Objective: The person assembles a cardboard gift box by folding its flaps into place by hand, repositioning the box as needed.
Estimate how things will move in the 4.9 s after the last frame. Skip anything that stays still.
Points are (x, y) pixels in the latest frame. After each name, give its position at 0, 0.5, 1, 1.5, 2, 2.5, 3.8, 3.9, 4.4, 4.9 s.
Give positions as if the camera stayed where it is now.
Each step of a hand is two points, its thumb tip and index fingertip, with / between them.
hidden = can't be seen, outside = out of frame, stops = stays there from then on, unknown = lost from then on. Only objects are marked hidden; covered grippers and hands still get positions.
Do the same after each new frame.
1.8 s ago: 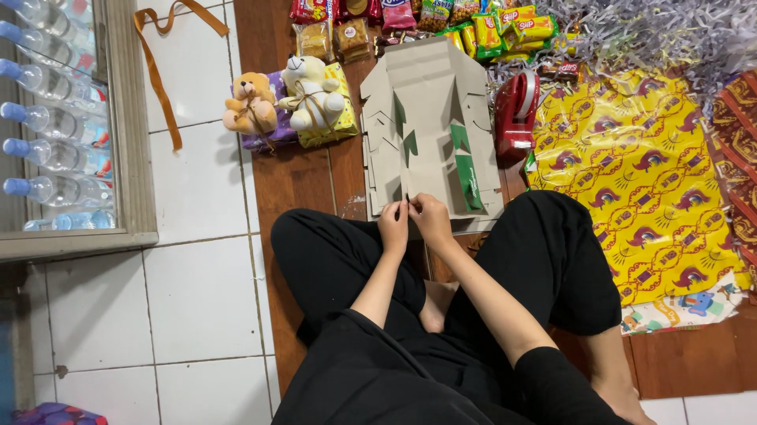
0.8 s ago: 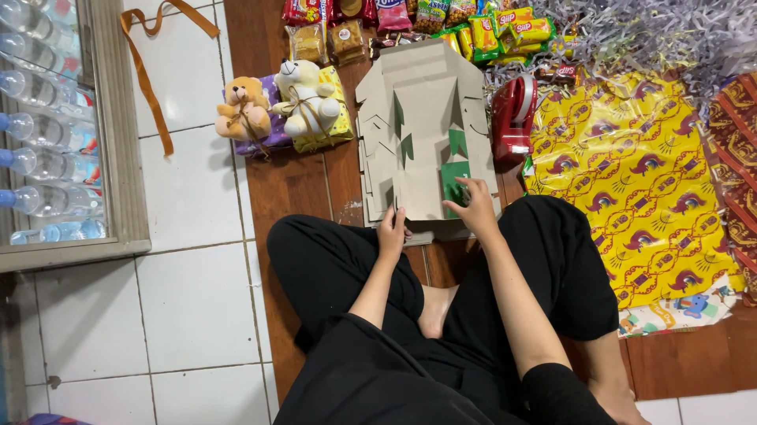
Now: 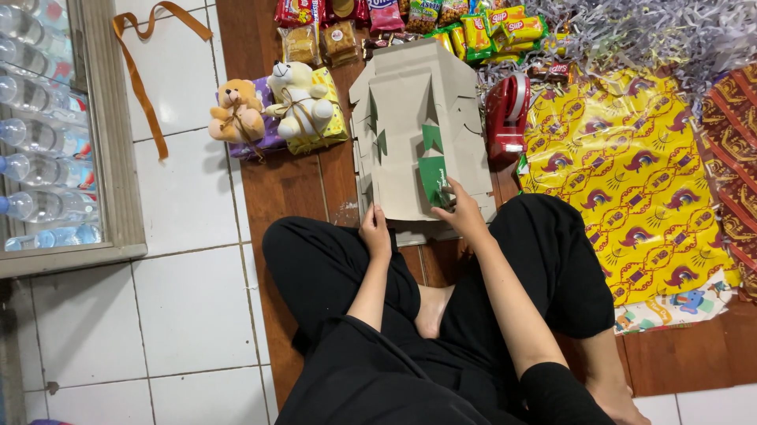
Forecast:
left hand: (376, 207)/(372, 200) (389, 206)/(390, 222) (388, 207)/(391, 218) (390, 211)/(389, 204) (393, 210)/(394, 205) (392, 210)/(392, 204) (385, 210)/(378, 208) (387, 209)/(379, 207) (376, 209)/(373, 203) (383, 208)/(384, 206)
right hand: (433, 213)/(448, 178) (439, 213)/(449, 199) (449, 206)/(451, 206) (464, 187)/(464, 185) (473, 187)/(481, 188) (470, 185)/(478, 180) (451, 196)/(451, 194) (453, 197)/(452, 196) (456, 189)/(450, 183) (390, 160)/(384, 143)

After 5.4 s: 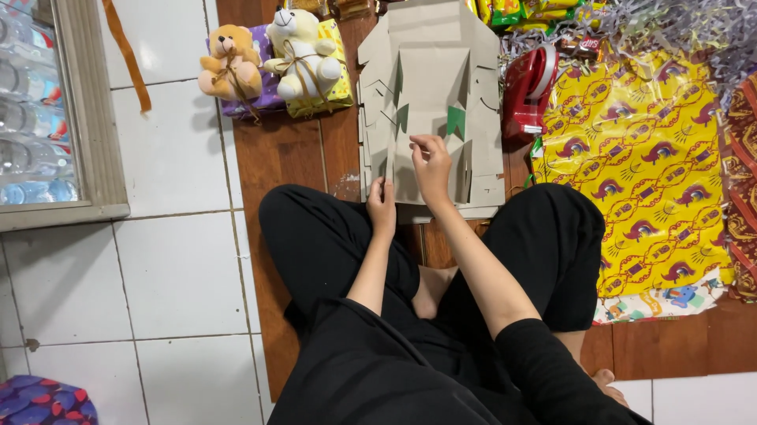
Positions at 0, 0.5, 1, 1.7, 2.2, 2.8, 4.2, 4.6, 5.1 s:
left hand: (387, 181)/(385, 178) (390, 180)/(385, 177) (390, 181)/(391, 172) (397, 182)/(404, 185) (396, 183)/(398, 170) (394, 182)/(399, 179) (454, 172)/(460, 154) (457, 170)/(463, 149) (459, 176)/(465, 160)
right hand: (416, 146)/(411, 139) (406, 119)/(402, 108) (407, 155)/(402, 131) (406, 172)/(397, 152) (424, 189)/(411, 175) (465, 169)/(472, 161) (470, 177)/(470, 172) stops

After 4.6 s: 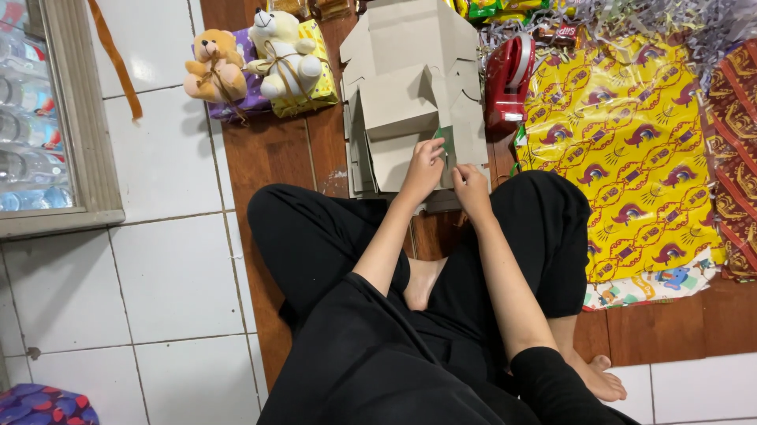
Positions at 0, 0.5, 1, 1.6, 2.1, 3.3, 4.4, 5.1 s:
left hand: (437, 161)/(443, 140) (440, 167)/(446, 151) (440, 173)/(445, 161) (373, 152)/(366, 145) (382, 148)/(372, 138) (374, 153)/(376, 161) (373, 161)/(374, 163) (394, 167)/(374, 159)
right hand: (455, 170)/(451, 166) (451, 168)/(448, 161) (447, 160)/(448, 155) (442, 154)/(448, 153) (458, 143)/(455, 136) (458, 156)/(465, 152) (459, 151)/(456, 150) (441, 159)/(455, 150)

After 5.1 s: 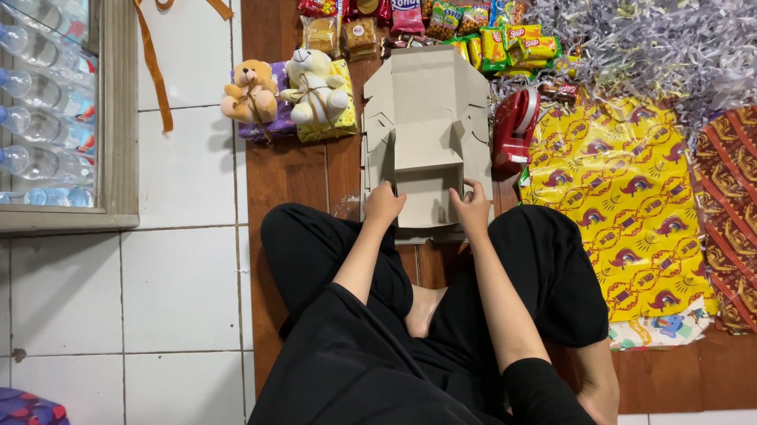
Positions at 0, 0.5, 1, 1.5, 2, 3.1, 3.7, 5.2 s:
left hand: (406, 194)/(387, 186) (386, 187)/(384, 177) (393, 178)/(390, 177) (395, 178)/(394, 176) (389, 189)/(390, 197) stops
right hand: (451, 191)/(463, 184) (470, 190)/(466, 182) (469, 175)/(469, 170) (457, 177)/(461, 172) (460, 183)/(460, 173) (462, 185)/(466, 184) (455, 185)/(459, 187) (458, 200)/(463, 195)

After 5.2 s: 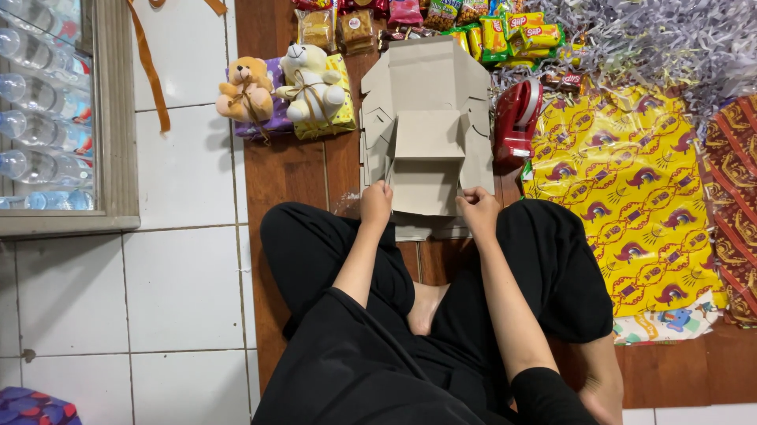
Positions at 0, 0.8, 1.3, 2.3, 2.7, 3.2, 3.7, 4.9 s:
folding cardboard gift box with green outside: (427, 165) (426, 164) (426, 165) (426, 165) (428, 164) (435, 154) (428, 145) (427, 149)
left hand: (386, 187)/(386, 198) (388, 188)/(389, 198) (388, 189)/(388, 200) (388, 189)/(388, 200) (392, 189)/(393, 200) (399, 172)/(394, 168) (415, 210)/(387, 175) (400, 206)/(392, 165)
right hand: (459, 199)/(464, 193) (461, 184)/(466, 187) (464, 180)/(466, 181) (450, 189)/(464, 184) (462, 187)/(469, 188) (475, 173)/(476, 173) (453, 195)/(474, 170) (461, 203)/(468, 160)

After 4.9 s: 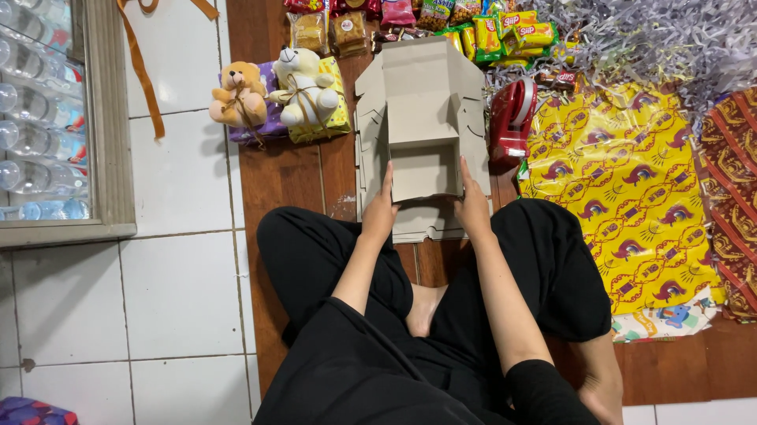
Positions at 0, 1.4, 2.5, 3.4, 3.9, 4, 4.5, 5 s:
left hand: (397, 206)/(387, 165) (394, 206)/(388, 171) (393, 207)/(391, 170) (395, 215)/(388, 175) (398, 215)/(388, 176) (404, 214)/(389, 177) (405, 191)/(387, 176) (385, 178)/(372, 161)
right hand: (457, 201)/(464, 159) (455, 199)/(460, 163) (436, 200)/(446, 198) (463, 176)/(464, 171) (464, 178)/(465, 172) (464, 178)/(465, 172) (459, 179)/(462, 173) (455, 180)/(458, 173)

